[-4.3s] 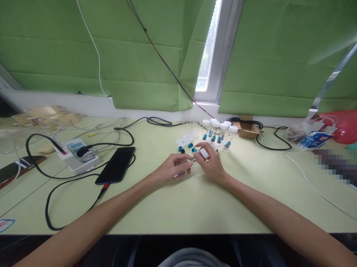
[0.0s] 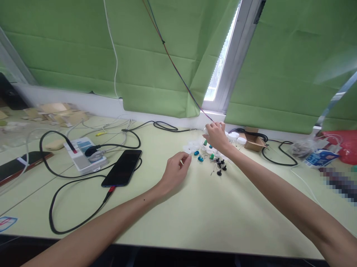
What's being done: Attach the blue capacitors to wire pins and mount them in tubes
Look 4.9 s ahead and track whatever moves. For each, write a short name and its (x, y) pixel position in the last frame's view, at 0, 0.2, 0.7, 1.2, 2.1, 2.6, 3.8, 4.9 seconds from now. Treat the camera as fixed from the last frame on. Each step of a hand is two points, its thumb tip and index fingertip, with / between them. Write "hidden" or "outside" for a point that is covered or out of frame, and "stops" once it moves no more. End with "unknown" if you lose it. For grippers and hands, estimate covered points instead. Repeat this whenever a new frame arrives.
blue capacitor: (200, 159) (200, 159) (200, 159) (200, 159) (200, 159) (200, 159) (199, 159) (193, 168)
left hand: (191, 157)/(192, 163) (191, 157)/(192, 163) (191, 157)/(192, 163) (191, 157)/(192, 163) (197, 176)/(196, 183) (197, 176)/(196, 184) (193, 170)/(192, 176) (194, 172)/(193, 174)
right hand: (204, 134)/(207, 130) (206, 134)/(207, 131) (204, 132)/(201, 129) (201, 130)/(199, 132) (183, 136)/(182, 138) (182, 135)/(180, 130) (200, 160)/(201, 161) (195, 170)/(191, 167)

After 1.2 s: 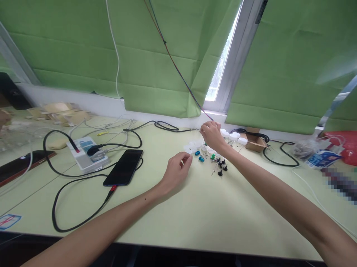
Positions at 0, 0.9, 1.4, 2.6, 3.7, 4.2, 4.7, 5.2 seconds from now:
blue capacitor: (201, 159) (201, 159) (201, 159) (201, 158) (195, 168) (193, 168) (192, 163) (195, 160)
left hand: (192, 157)/(193, 163) (198, 176)/(197, 183) (198, 176)/(197, 184) (194, 170)/(193, 176) (195, 172)/(193, 174) (194, 170)/(194, 171) (193, 165)/(194, 162) (194, 167)/(194, 164)
right hand: (202, 130)/(200, 132) (184, 136)/(183, 138) (183, 135)/(181, 130) (201, 160)/(201, 161) (196, 169)/(192, 167) (208, 156)/(206, 156) (214, 156)/(211, 155) (214, 157)/(211, 157)

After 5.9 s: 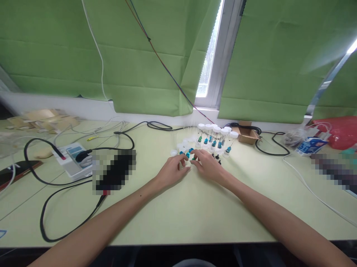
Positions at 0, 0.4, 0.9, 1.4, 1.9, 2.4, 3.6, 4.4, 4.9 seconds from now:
green capacitor: (189, 156) (187, 163) (188, 168) stops
left hand: (189, 167)/(189, 163) (189, 169)/(185, 172) (189, 169)/(187, 172) (190, 170)/(189, 173) (190, 170)/(189, 172) (190, 170)/(189, 172) (189, 170)/(188, 171) (179, 161)/(180, 156) (180, 161)/(181, 158)
right hand: (194, 161)/(190, 157) (188, 166)/(185, 163) (197, 154)/(195, 155) (203, 154)/(198, 150) (204, 155)/(197, 152) (204, 156)/(198, 154) (204, 156)/(203, 158) stops

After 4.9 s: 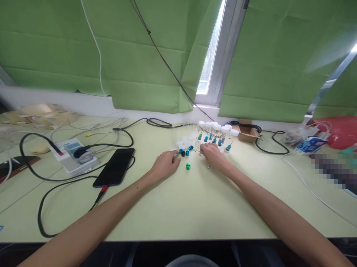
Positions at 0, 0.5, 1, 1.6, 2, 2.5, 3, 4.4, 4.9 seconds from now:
left hand: (180, 159)/(180, 155) (192, 165)/(190, 163) (191, 169)/(190, 169) stops
right hand: (205, 152)/(202, 154) (201, 157)/(200, 162) (205, 147)/(204, 152) (211, 152)/(207, 154) (210, 154)/(206, 155) (209, 154)/(207, 156) (209, 154)/(208, 157) (208, 151)/(207, 156) (207, 147)/(207, 151)

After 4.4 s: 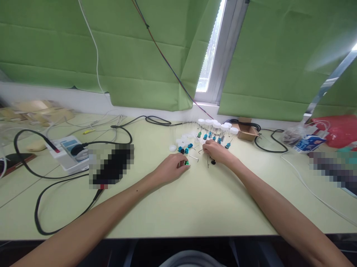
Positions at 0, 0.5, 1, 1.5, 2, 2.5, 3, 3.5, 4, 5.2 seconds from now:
right hand: (206, 149)/(206, 154) (206, 145)/(205, 149) (206, 142)/(208, 146) (204, 145)/(204, 147) (208, 145)/(206, 148) (211, 149)/(209, 154) (210, 150)/(211, 152) (211, 152)/(210, 154) (210, 148)/(210, 151) (205, 138)/(210, 141)

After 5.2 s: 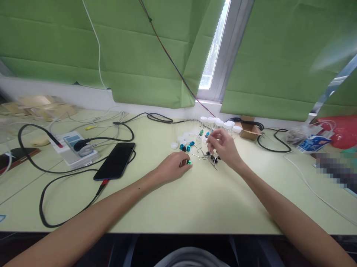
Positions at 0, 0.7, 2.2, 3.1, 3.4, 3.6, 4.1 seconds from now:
thin metal wire pin: (209, 142) (191, 158) (190, 157) (188, 154) (187, 152) stops
left hand: (191, 165)/(189, 166) (191, 165)/(186, 168) (190, 164)/(194, 165) (190, 161)/(188, 166) (189, 159)/(188, 163) (190, 160)/(189, 160) (192, 161)/(188, 156)
right hand: (208, 136)/(212, 139) (192, 156)/(193, 159) (193, 157)/(191, 160) (197, 150)/(194, 153) (203, 147)/(199, 145) (199, 150)/(195, 148) (198, 150)/(193, 146)

